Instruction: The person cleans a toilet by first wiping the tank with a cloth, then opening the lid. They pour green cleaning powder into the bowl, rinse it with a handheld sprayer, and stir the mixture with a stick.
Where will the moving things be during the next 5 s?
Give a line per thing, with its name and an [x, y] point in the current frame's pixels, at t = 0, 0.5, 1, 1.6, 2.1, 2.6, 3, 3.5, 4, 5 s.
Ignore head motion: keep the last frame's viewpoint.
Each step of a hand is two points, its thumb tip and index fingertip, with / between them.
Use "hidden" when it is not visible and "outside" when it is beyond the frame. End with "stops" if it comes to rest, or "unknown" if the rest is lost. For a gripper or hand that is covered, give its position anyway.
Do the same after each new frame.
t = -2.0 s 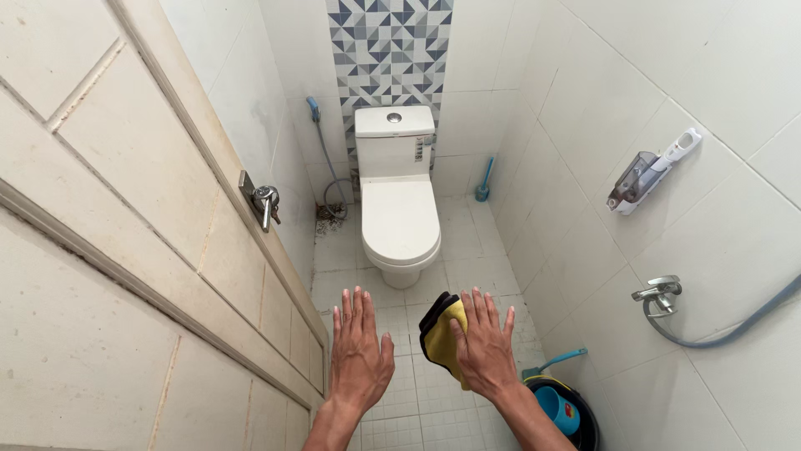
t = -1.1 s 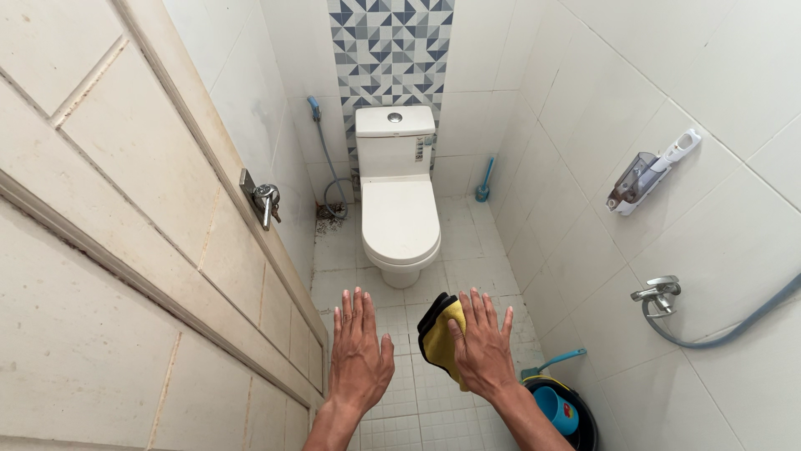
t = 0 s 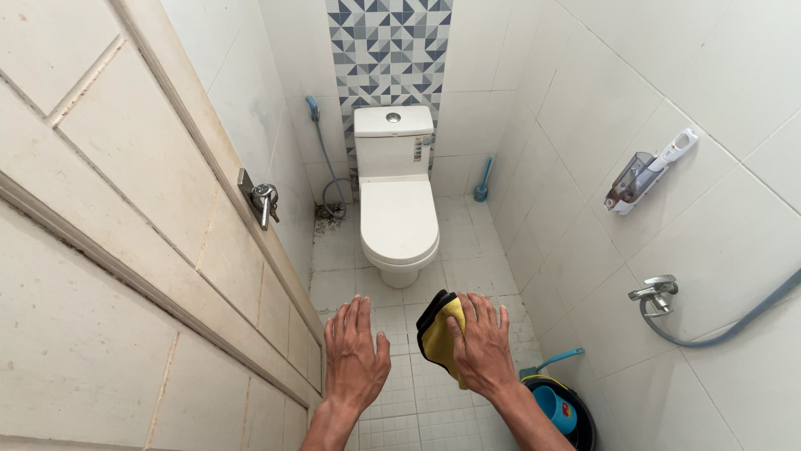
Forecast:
yellow cloth with black trim: [439, 333] [438, 333] [435, 332] [425, 320] [416, 313] [424, 262] [439, 208] [429, 180] [404, 158] [391, 122]
left hand: [380, 336]/[363, 301] [379, 336]/[363, 303] [381, 334]/[365, 304] [363, 308]/[349, 277] [344, 294]/[330, 266] [363, 241]/[351, 219] [385, 190]/[374, 174] [387, 167]/[378, 155] [369, 141]/[364, 131] [388, 110]/[384, 109]
right hand: [451, 320]/[460, 297] [450, 319]/[458, 296] [446, 319]/[455, 296] [434, 306]/[445, 284] [423, 296]/[435, 277] [432, 237]/[439, 230] [443, 179]/[448, 183] [431, 151]/[436, 157] [403, 128]/[408, 136] [388, 89]/[388, 95]

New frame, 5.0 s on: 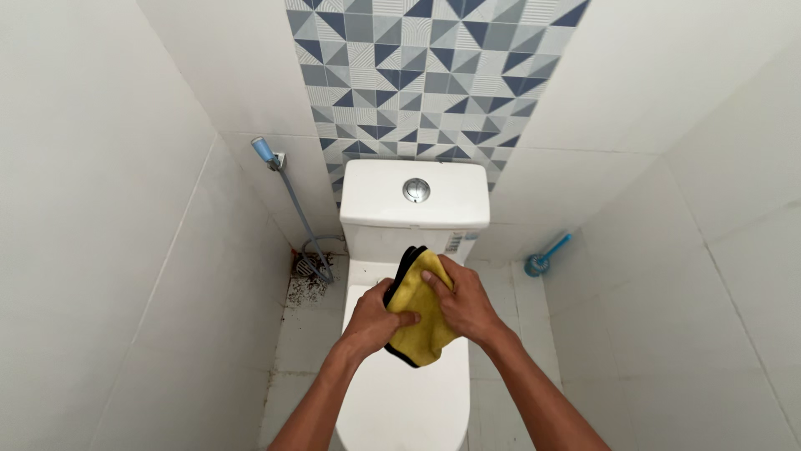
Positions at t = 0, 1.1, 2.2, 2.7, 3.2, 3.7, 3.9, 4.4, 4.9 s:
yellow cloth with black trim: [419, 308] [367, 186] [370, 194] [380, 189] stops
left hand: [417, 319]/[408, 296] [359, 185]/[356, 183] [366, 237]/[370, 201] [345, 265]/[346, 233] [330, 345]/[332, 314] [347, 412]/[346, 379] [364, 425]/[361, 394] outside/[358, 426] outside/[350, 423]
right hand: [425, 272]/[424, 276] [403, 230]/[406, 214] [403, 246]/[405, 231] [399, 276]/[405, 255] [402, 357]/[411, 335] [434, 414]/[444, 388] [438, 419]/[449, 394] [444, 444]/[454, 424] outside/[446, 438]

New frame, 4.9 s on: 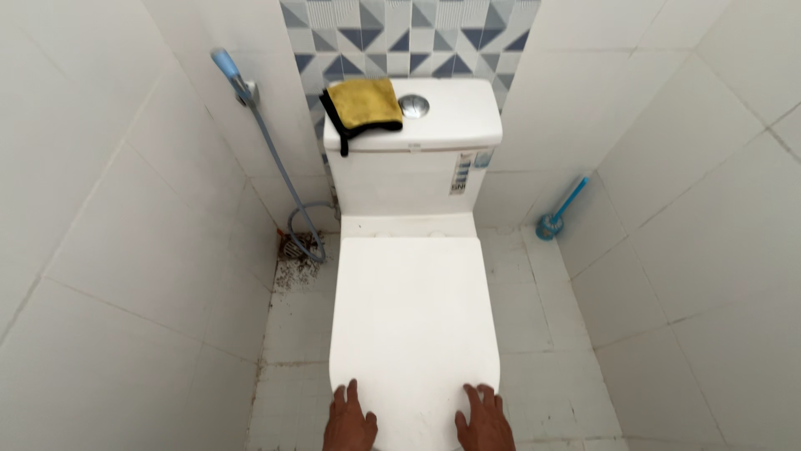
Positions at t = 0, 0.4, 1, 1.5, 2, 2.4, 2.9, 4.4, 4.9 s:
white toilet lid: [413, 341] [413, 341] [413, 341] [413, 341] [417, 347] [419, 346] [421, 343] [416, 214] [409, 176]
left hand: [370, 416]/[349, 381] [369, 411]/[343, 369] [369, 412]/[328, 366] [373, 412]/[330, 390] [371, 413]/[329, 393] [361, 407]/[326, 383] [359, 391]/[325, 373] [317, 206]/[329, 222] [319, 129]/[317, 158]
right hand: [461, 414]/[469, 387] [455, 408]/[480, 372] [456, 406]/[487, 366] [456, 406]/[496, 369] [457, 407]/[505, 372] [460, 406]/[510, 373] [481, 387]/[526, 366] [512, 166]/[523, 172] [499, 116]/[501, 137]

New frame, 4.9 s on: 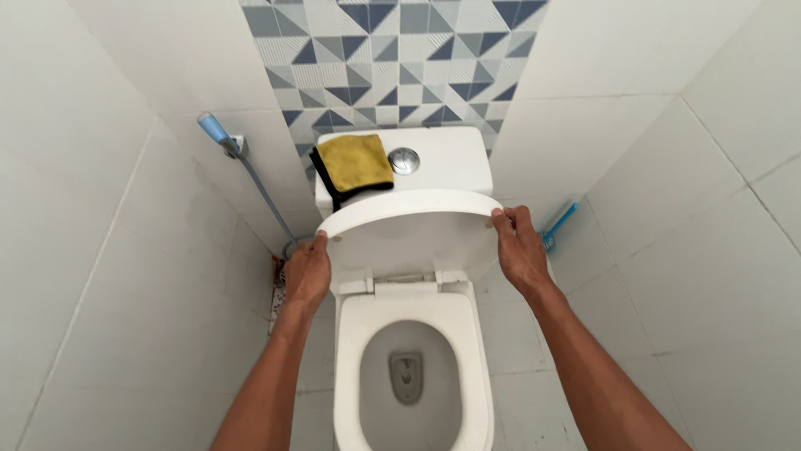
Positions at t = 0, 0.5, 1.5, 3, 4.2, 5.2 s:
white toilet lid: [409, 236] [408, 221] [410, 209] [403, 202] stops
left hand: [321, 231]/[319, 249] [320, 201]/[325, 226] [333, 201]/[313, 195] [378, 389]/[379, 397] outside outside
right hand: [500, 217]/[501, 225] [490, 196]/[491, 179] [470, 185]/[488, 154] [507, 423]/[503, 428] outside outside

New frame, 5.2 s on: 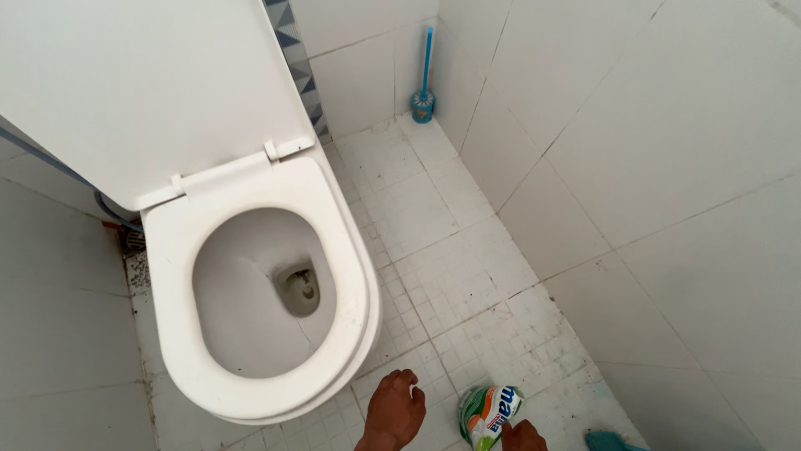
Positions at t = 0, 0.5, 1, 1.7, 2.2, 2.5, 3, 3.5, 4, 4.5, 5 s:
green and white Mama Lemon cleaner pouch: [488, 415] [489, 411] [494, 407] [438, 385] outside outside outside [196, 404] [205, 372] [233, 366] [219, 353]
left hand: [416, 392]/[413, 386] [410, 400]/[407, 391] [410, 404]/[407, 396] [371, 423]/[369, 409] [290, 424]/[306, 405] [228, 420]/[274, 410] [214, 414]/[263, 418] [180, 373]/[230, 365] [169, 360]/[221, 357] [203, 366]/[246, 356] [184, 377]/[224, 365]
right hand: [496, 416]/[511, 427] [489, 419]/[495, 427] [504, 413]/[506, 414] [476, 396]/[493, 414] outside outside outside [187, 399]/[213, 421] [212, 353]/[238, 373] [247, 345]/[264, 367] [209, 306]/[223, 326]

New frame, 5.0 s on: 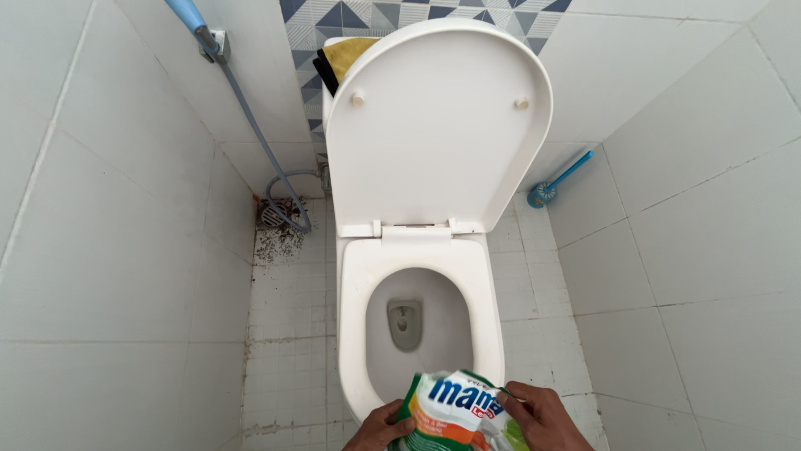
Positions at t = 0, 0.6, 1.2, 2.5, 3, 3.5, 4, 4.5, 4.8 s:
green and white Mama Lemon cleaner pouch: [458, 413] [463, 429] [446, 399] [431, 304] [416, 306] [388, 330] [379, 355] [376, 356] [379, 349]
left hand: [412, 413]/[417, 405] [429, 434]/[436, 408] [422, 360]/[426, 363] [411, 339]/[419, 301] [394, 301]/[399, 299] [376, 298]/[371, 310] [371, 319]/[366, 342] [370, 317]/[366, 339] [374, 309]/[369, 329]
right hand: [503, 399]/[498, 411] [503, 427]/[502, 431] [483, 383]/[485, 402] [444, 282]/[429, 300] [459, 295]/[445, 295] [426, 320]/[396, 315] [414, 347]/[388, 340] [411, 352]/[394, 345] [414, 345]/[397, 340]

